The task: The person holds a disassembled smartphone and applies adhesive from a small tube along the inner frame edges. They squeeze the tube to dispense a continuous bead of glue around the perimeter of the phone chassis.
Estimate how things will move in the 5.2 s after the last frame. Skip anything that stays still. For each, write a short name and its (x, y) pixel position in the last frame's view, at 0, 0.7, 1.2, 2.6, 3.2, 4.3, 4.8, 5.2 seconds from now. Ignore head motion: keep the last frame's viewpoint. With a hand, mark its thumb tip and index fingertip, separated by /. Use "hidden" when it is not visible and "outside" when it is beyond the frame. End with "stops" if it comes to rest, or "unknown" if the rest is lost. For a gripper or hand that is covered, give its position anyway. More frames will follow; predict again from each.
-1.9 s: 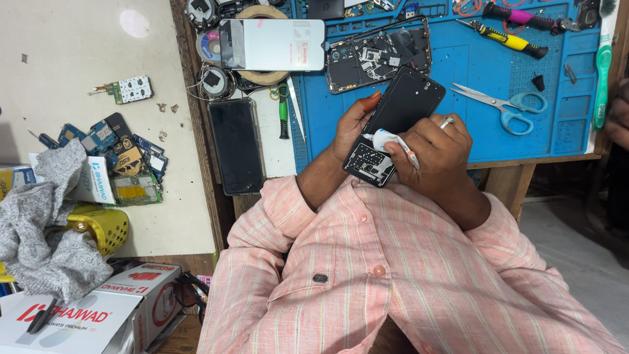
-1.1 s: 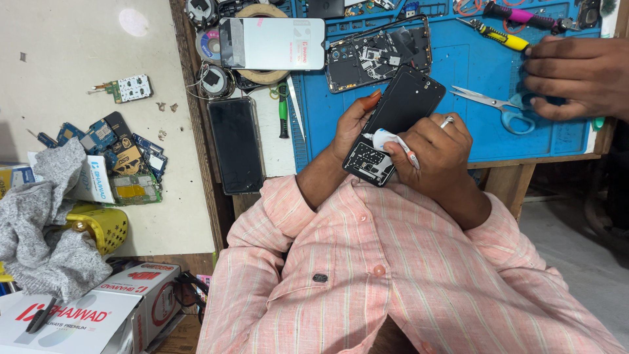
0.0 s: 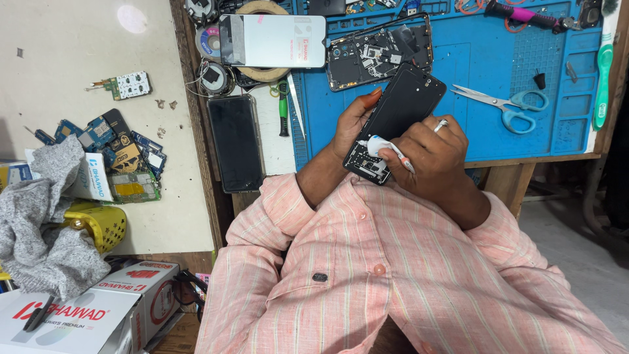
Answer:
white glue tube: (387, 149) (386, 152) (381, 156) (378, 161) stops
left hand: (375, 91)/(404, 95) (375, 91)/(404, 95) (375, 91)/(408, 95) (378, 91)/(416, 95) (379, 90)/(416, 95) (379, 90)/(422, 91) (380, 89)/(422, 95) (379, 90)/(419, 98)
right hand: (377, 149)/(395, 147) (375, 151)/(393, 150) (372, 155)/(389, 156) (368, 162)/(386, 159) (367, 163)/(386, 161) (365, 170)/(383, 165) (363, 173)/(383, 166) (368, 168)/(388, 163)

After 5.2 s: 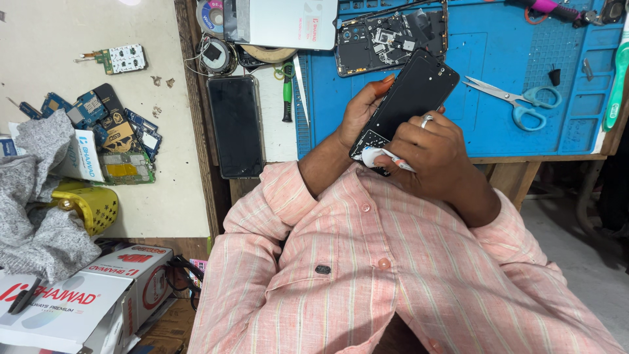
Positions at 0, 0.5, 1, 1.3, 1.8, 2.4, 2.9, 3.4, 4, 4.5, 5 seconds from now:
black smartphone chassis: (405, 112) (405, 112) (403, 112) (403, 111) (402, 109) (400, 105) (398, 101) (400, 99) (396, 93) (381, 85) (379, 85)
white glue tube: (381, 156) (384, 156) (387, 156) (388, 156) (393, 158) (401, 160) (407, 160) (413, 161) (449, 147) (441, 157) (427, 158)
left hand: (388, 78)/(429, 88) (386, 78)/(417, 87) (386, 78)/(415, 85) (385, 76)/(416, 84) (384, 76)/(417, 80) (382, 71)/(428, 74) (380, 64)/(427, 68) (380, 63)/(426, 65) (373, 57)/(423, 57) (345, 50)/(404, 47) (344, 52)/(402, 47)
right hand: (373, 159)/(393, 154) (375, 160)/(394, 153) (378, 163)/(397, 154) (380, 164)/(397, 152) (385, 166)/(403, 156) (397, 171)/(411, 157) (403, 170)/(417, 157) (409, 168)/(424, 156) (435, 150)/(452, 146) (429, 156)/(438, 151) (417, 158)/(425, 154)

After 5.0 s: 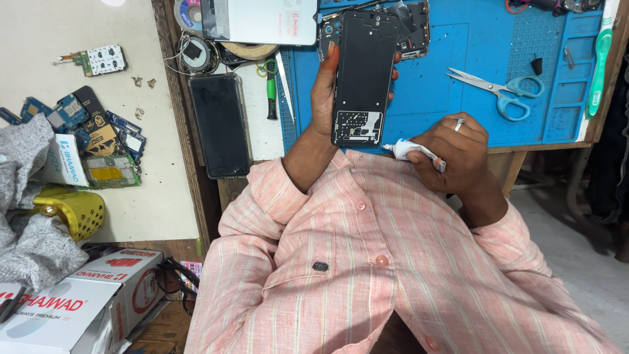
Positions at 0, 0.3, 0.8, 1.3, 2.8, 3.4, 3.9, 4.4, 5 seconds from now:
black smartphone chassis: (365, 79) (364, 79) (366, 80) (367, 74) (410, 89) (408, 92) (397, 78) (399, 82) (400, 83)
white glue tube: (415, 150) (413, 150) (414, 149) (472, 103) (531, 39) (520, 34) (516, 69) (480, 56) (480, 53)
left hand: (328, 46)/(386, 39) (328, 46)/(385, 39) (329, 46)/(386, 40) (325, 45)/(381, 34) (322, 68)/(386, 52) (343, 78)/(399, 81) (340, 78)/(391, 71) (343, 80)/(393, 69) (345, 80)/(394, 66)
right hand: (404, 150)/(413, 146) (402, 149)/(410, 145) (404, 147)/(414, 143) (467, 99)/(453, 102) (538, 37)/(513, 45) (537, 36)/(503, 39) (511, 65)/(502, 53) (468, 54)/(486, 41) (468, 51)/(488, 38)

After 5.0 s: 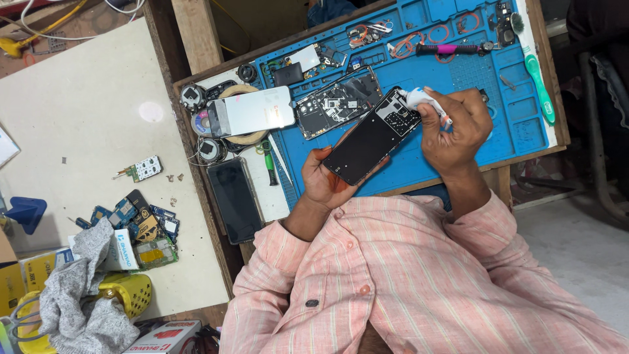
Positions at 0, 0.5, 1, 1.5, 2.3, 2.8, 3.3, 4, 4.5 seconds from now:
white glue tube: (426, 101) (423, 103) (420, 106) (420, 106) (412, 111) (408, 115) (407, 115) (401, 120) (397, 124)
right hand: (416, 102)/(428, 89) (414, 104)/(427, 90) (410, 106)/(422, 93) (408, 108)/(420, 95) (403, 114)/(413, 100) (398, 118)/(408, 104) (396, 120)/(408, 106) (390, 125)/(401, 110) (387, 128)/(397, 112)

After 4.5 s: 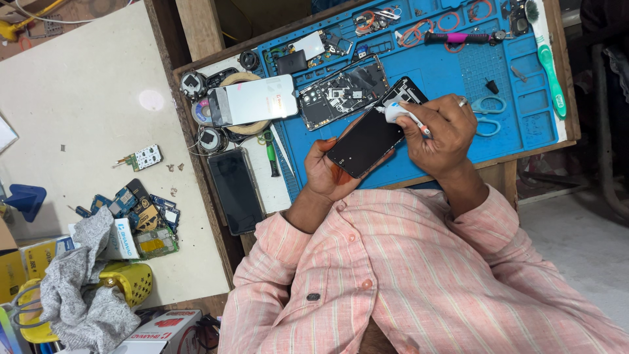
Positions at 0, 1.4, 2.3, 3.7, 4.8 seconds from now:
white glue tube: (403, 115) (390, 127) (387, 131) (377, 140) (380, 139)
left hand: (331, 137)/(371, 116) (334, 137)/(371, 117) (335, 136)/(372, 116) (332, 130)/(371, 117) (307, 126)/(377, 116)
right hand: (392, 119)/(403, 103) (381, 131)/(390, 116) (377, 135)/(386, 119) (368, 143)/(375, 129) (371, 141)/(378, 127)

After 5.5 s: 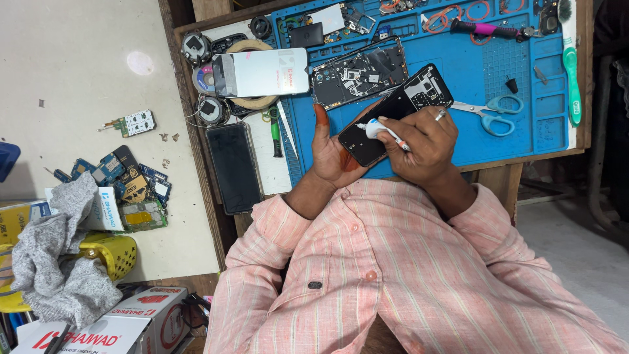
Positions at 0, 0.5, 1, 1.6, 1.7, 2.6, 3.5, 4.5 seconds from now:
white glue tube: (383, 131) (382, 131) (380, 134) (382, 131) (382, 131) (379, 134) (376, 137) (373, 141)
right hand: (373, 133)/(382, 120) (372, 133)/(381, 120) (370, 136)/(378, 123) (373, 132)/(381, 120) (373, 132)/(381, 120) (370, 136)/(377, 124) (367, 138)/(375, 127) (364, 144)/(372, 132)

